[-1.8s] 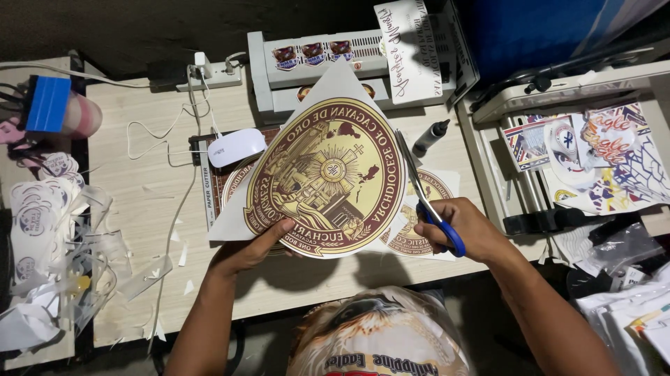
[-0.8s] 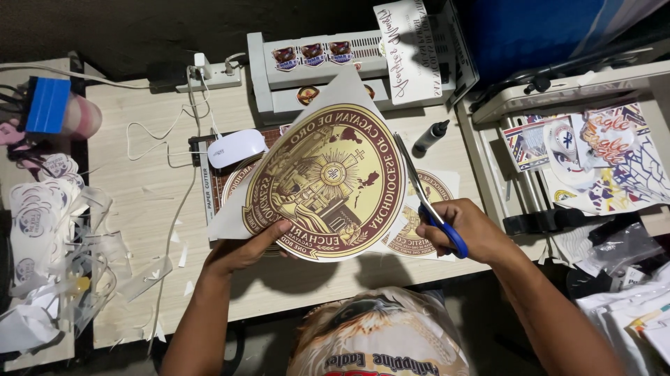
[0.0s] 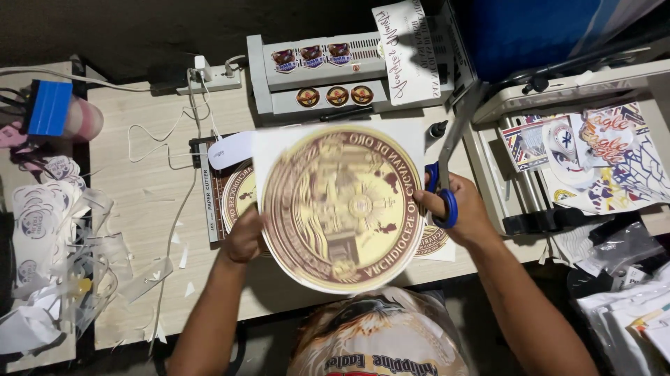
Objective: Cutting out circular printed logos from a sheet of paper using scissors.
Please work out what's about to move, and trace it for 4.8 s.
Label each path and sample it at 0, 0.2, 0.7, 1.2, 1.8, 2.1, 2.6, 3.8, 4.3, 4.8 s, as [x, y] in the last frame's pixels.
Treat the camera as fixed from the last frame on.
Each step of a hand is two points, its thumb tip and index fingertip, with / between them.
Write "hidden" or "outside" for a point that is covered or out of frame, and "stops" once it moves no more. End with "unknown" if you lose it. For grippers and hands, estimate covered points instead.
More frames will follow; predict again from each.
blue-handled scissors: [444, 172] [446, 169] [412, 196] [399, 203] [400, 205] [401, 205] [404, 202] [412, 198] [417, 198] [423, 197]
trimmed round logo sheet: [342, 206] [341, 176] [314, 158] [317, 160] [316, 162] [319, 165] [315, 162] [319, 167] [318, 166] [324, 175]
left hand: [264, 218]/[283, 220] [280, 247]/[306, 205] [308, 216]/[330, 225] [312, 219]/[330, 223] [311, 221]/[328, 230] [315, 224]/[335, 231] [312, 223]/[326, 226] [302, 222]/[308, 217] [297, 221]/[303, 214] [299, 225]/[313, 228]
right hand: [416, 193]/[422, 193] [417, 188]/[425, 199] [394, 225]/[392, 223] [380, 231]/[384, 235] [382, 237]/[385, 238] [383, 232]/[386, 237] [387, 230]/[392, 239] [399, 228]/[404, 234] [408, 229]/[415, 238] [412, 231]/[417, 233]

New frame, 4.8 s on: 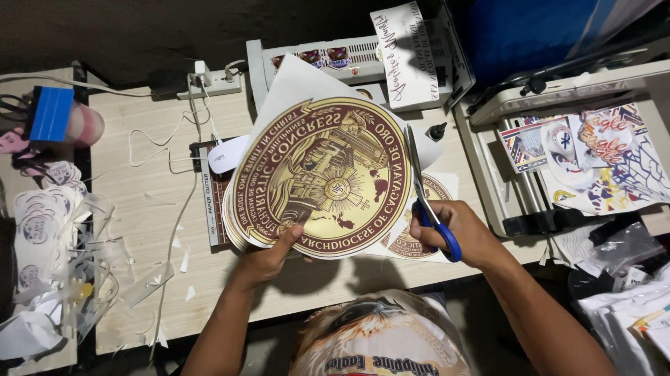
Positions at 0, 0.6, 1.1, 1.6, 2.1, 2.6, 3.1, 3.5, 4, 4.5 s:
blue-handled scissors: [422, 197] [430, 199] [433, 198] [435, 197] [448, 188] [441, 167] [432, 176] [400, 205] [400, 201] [402, 200]
trimmed round logo sheet: [323, 176] [323, 177] [329, 185] [328, 187] [327, 199] [341, 185] [335, 166] [311, 154] stops
left hand: [299, 226]/[313, 230] [294, 224]/[307, 220] [293, 229]/[301, 222] [290, 229]/[296, 219] [283, 230]/[288, 211] [256, 236]/[295, 189] [309, 223]/[310, 235] [291, 214]/[295, 205] [298, 221]/[303, 212] [295, 223]/[301, 222]
right hand: [411, 231]/[417, 233] [422, 230]/[431, 237] [422, 233]/[431, 233] [430, 229]/[439, 234] [442, 230]/[433, 215] [409, 191]/[412, 194] [404, 197]/[403, 192] [385, 233]/[387, 234] [382, 228]/[386, 235] [389, 228]/[394, 237]

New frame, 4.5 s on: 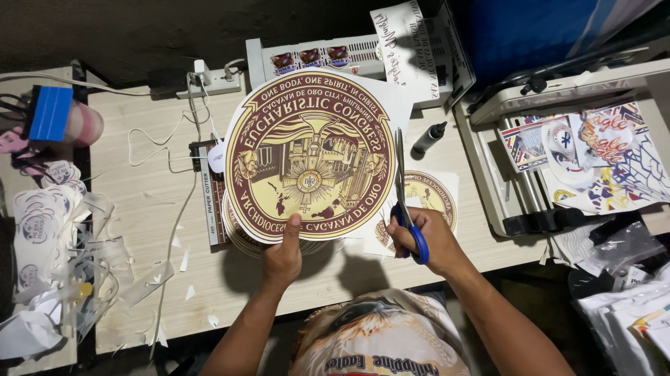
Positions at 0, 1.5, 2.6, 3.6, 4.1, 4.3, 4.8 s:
blue-handled scissors: [402, 198] [416, 197] [426, 196] [429, 198] [433, 199] stops
trimmed round logo sheet: [312, 154] [320, 163] [324, 174] [326, 188] [325, 189] stops
left hand: [295, 222]/[301, 221] [289, 216]/[295, 207] [284, 218]/[290, 208] [286, 223]/[291, 213] stops
right hand: [389, 227]/[394, 236] [405, 228]/[413, 236] [418, 228]/[429, 235] [420, 228]/[432, 234] [425, 228]/[437, 235] stops

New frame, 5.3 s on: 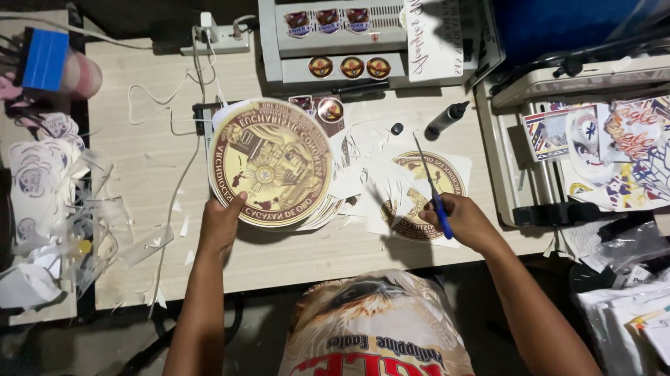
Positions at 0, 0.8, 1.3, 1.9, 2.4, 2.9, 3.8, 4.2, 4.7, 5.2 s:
blue-handled scissors: [435, 193] [444, 157] [446, 151] [449, 153] [461, 156] [465, 152] [585, 87] [528, 108] [482, 124] [398, 197]
square sheet with round logo: [421, 195] [421, 195] [421, 195] [421, 195] [425, 196] [431, 194] [456, 137] [394, 155] [347, 152] [317, 146]
left hand: [245, 194]/[240, 179] [240, 196]/[222, 181] [265, 193]/[255, 176] [296, 199]/[292, 181] [305, 200]/[301, 183] [311, 201]/[307, 183] [343, 200]/[339, 182] [343, 220]/[372, 194] [337, 215]/[344, 215] [329, 205]/[339, 210]
right hand: [420, 215]/[429, 219] [460, 174]/[461, 155] [462, 167]/[462, 151] [467, 167]/[464, 160] [478, 171]/[473, 164] [478, 175]/[480, 165] [551, 120]/[553, 118] [492, 139]/[495, 134] [449, 152]/[455, 143] [379, 224]/[380, 221]

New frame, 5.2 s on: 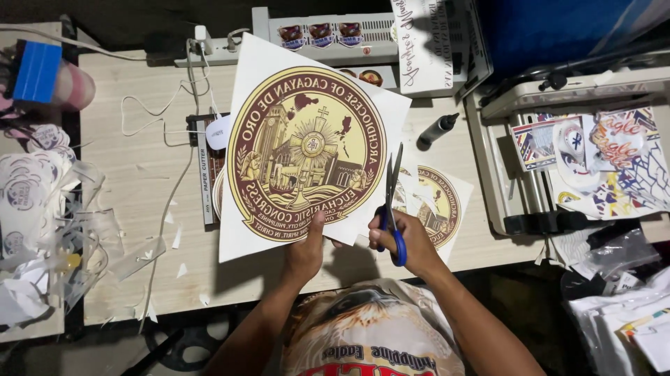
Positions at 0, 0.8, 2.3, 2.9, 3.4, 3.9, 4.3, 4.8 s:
blue-handled scissors: [389, 207] [393, 204] [404, 198] [405, 198] [409, 196] [412, 194] [418, 200] [419, 197]
square sheet with round logo: [309, 157] [316, 163] [325, 163] [310, 153] [317, 161] [314, 161] [314, 164] [319, 169]
left hand: [321, 215]/[331, 220] [333, 221]/[344, 217] [319, 220]/[325, 240] [303, 220]/[313, 214] [300, 224]/[311, 216] [297, 222]/[307, 210] [295, 222]/[305, 213] [295, 226]/[301, 213]
right hand: [370, 234]/[371, 231] [375, 227]/[376, 231] [386, 226]/[390, 232] [393, 226]/[400, 236] [395, 226]/[400, 231] [402, 226]/[408, 233] [409, 231]/[417, 238] [411, 227]/[417, 235]

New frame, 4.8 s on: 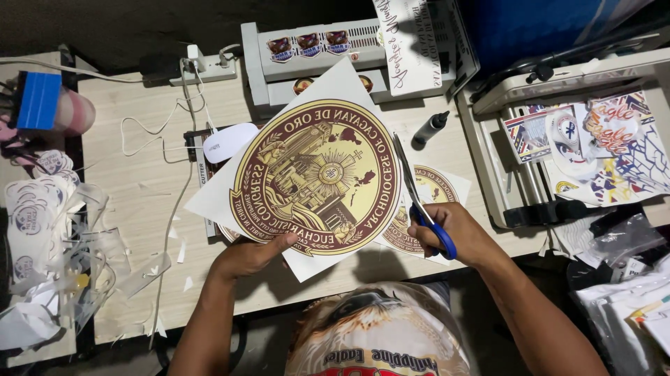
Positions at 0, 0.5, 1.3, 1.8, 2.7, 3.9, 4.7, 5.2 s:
blue-handled scissors: [416, 200] [424, 196] [433, 166] [392, 203] [395, 204] [408, 197] [416, 197] [420, 195]
square sheet with round logo: [316, 178] [314, 181] [333, 174] [304, 161] [305, 164] [311, 166] [314, 172] [319, 177]
left hand: [294, 236]/[300, 222] [283, 236]/[295, 220] [325, 256]/[332, 228] [311, 215]/[327, 215] [315, 221]/[330, 227] [306, 223]/[329, 227] [303, 226]/[321, 233] [303, 228]/[315, 227]
right hand: [409, 230]/[416, 237] [419, 234]/[425, 231] [400, 184]/[404, 189] [376, 232]/[377, 231] [379, 229]/[384, 236] [397, 226]/[403, 233] [407, 231]/[413, 234] [413, 226]/[420, 233]

